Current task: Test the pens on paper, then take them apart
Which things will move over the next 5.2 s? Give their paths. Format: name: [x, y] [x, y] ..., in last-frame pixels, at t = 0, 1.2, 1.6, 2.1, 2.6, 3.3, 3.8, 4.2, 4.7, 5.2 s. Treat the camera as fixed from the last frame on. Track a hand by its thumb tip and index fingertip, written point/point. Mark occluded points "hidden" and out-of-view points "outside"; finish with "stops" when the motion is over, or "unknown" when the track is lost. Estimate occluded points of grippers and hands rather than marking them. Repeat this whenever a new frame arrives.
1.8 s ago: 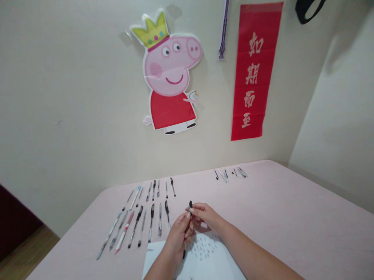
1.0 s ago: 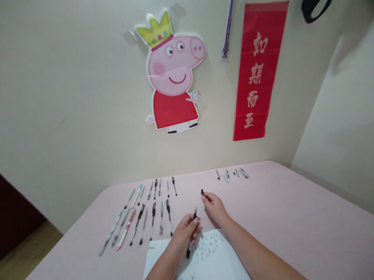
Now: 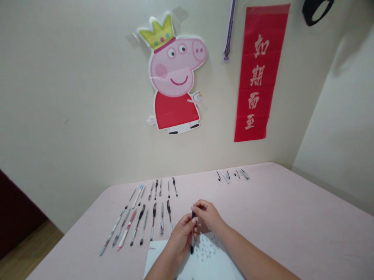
thin clear pen refill: hidden hidden hidden hidden hidden hidden hidden hidden [196, 202] [206, 203]
left hand: [198, 218]/[196, 219] [196, 216]/[198, 222] [195, 216]/[199, 222] [196, 217]/[194, 223] [197, 217]/[196, 223] [195, 216]/[194, 220] [193, 215]/[190, 219] [190, 212]/[188, 219] [196, 215]/[194, 223] [200, 220]/[197, 216]
right hand: [191, 208]/[195, 212] [194, 204]/[193, 208] [193, 205]/[195, 209] [194, 206]/[193, 208] [195, 203]/[193, 205] [200, 209]/[196, 209] [200, 213]/[198, 214] [197, 209]/[189, 206] [200, 201]/[195, 195] unknown

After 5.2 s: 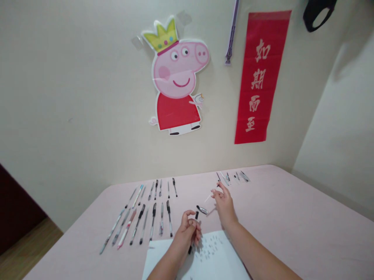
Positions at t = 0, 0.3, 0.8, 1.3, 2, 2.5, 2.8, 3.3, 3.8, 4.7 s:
clear pen barrel with black grip: [193, 233] [193, 223] [195, 223] [191, 217] [198, 215] [198, 204] [201, 193] [205, 179] stops
left hand: [199, 221]/[196, 216] [197, 218]/[197, 216] [193, 223]/[194, 211] [187, 228]/[189, 208] [188, 228]/[187, 209] [188, 230]/[188, 209] [189, 231]/[190, 210] [190, 230]/[192, 212] stops

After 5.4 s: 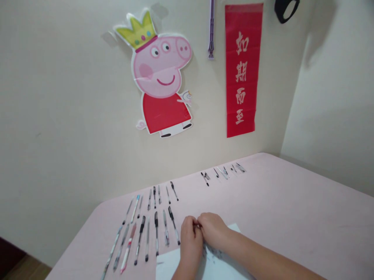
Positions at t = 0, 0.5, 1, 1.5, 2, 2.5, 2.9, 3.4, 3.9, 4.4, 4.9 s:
clear gel pen with black grip: [174, 226] [174, 226] [174, 226] [182, 219] [189, 213] [197, 213] [199, 220] [197, 223] stops
clear pen cap with black clip: [171, 213] [171, 213] [171, 213] [179, 207] [187, 201] [196, 203] [200, 212] [200, 214] [200, 213] [200, 212] [206, 203]
left hand: [195, 229]/[198, 228] [195, 227]/[199, 224] [176, 224]/[178, 213] [179, 229]/[178, 208] [183, 214]/[182, 201] [196, 210]/[198, 209] [200, 217]/[201, 217] [199, 218]/[202, 215] [199, 217]/[201, 216] [199, 216]/[200, 215] [196, 217]/[196, 216]
right hand: [202, 226]/[200, 230] [203, 227]/[202, 230] [206, 228]/[201, 232] [199, 243]/[202, 234] [197, 242]/[197, 241] [203, 206]/[203, 210] [202, 206]/[203, 210] [200, 211]/[197, 210] [199, 211]/[199, 212] [200, 211]/[200, 212] [208, 204]/[206, 202]

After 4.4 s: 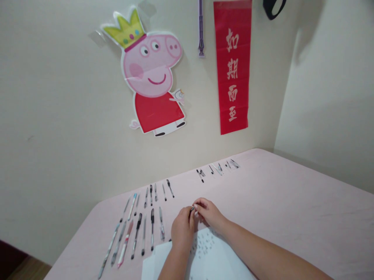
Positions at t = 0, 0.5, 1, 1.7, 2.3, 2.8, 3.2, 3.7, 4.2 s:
clear pen cap with black clip: [193, 208] [200, 199] [199, 207] stops
right hand: [193, 206]/[194, 208] [202, 200]/[200, 198] [199, 205]/[196, 203] [196, 203]/[196, 205] [196, 202]/[196, 204] [196, 202]/[196, 204] [196, 202]/[196, 204] [196, 201]/[196, 203] [198, 198]/[199, 199]

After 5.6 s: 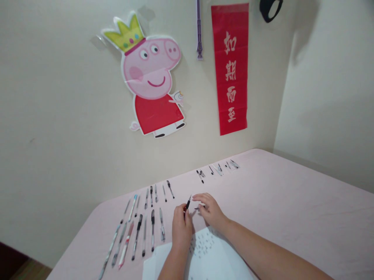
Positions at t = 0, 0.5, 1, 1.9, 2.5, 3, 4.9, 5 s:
clear gel pen with black grip: [185, 212] [188, 211] [194, 217] [196, 219] [193, 216] [202, 205] [248, 176] [250, 177]
thin black ink refill: [190, 198] [198, 196] [213, 190] [200, 205] hidden hidden hidden hidden
left hand: [187, 212]/[189, 207] [188, 214]/[191, 209] [192, 219]/[199, 216] [193, 217]/[197, 212] [189, 218]/[193, 216] stops
right hand: [201, 207]/[191, 201] [207, 198]/[201, 187] [211, 194]/[206, 184] [207, 206]/[201, 207] [199, 216]/[188, 211] [210, 207]/[198, 201] [250, 169]/[243, 167] unknown

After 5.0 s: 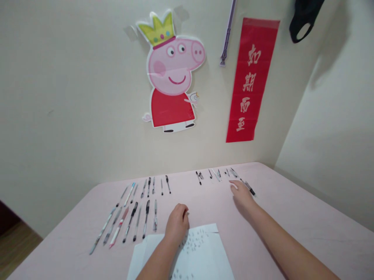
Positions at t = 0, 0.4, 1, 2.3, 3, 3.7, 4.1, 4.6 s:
capped black and clear gel pen: [168, 184] [168, 184] [168, 184] [178, 198] [191, 204] [182, 212] [182, 214] [182, 215]
left hand: [184, 214]/[189, 214] [184, 212]/[187, 214] [183, 212]/[187, 212] [172, 202]/[173, 200] [183, 212]/[190, 208] [190, 211]/[192, 211] [190, 211]/[192, 211] [192, 213]/[194, 212]

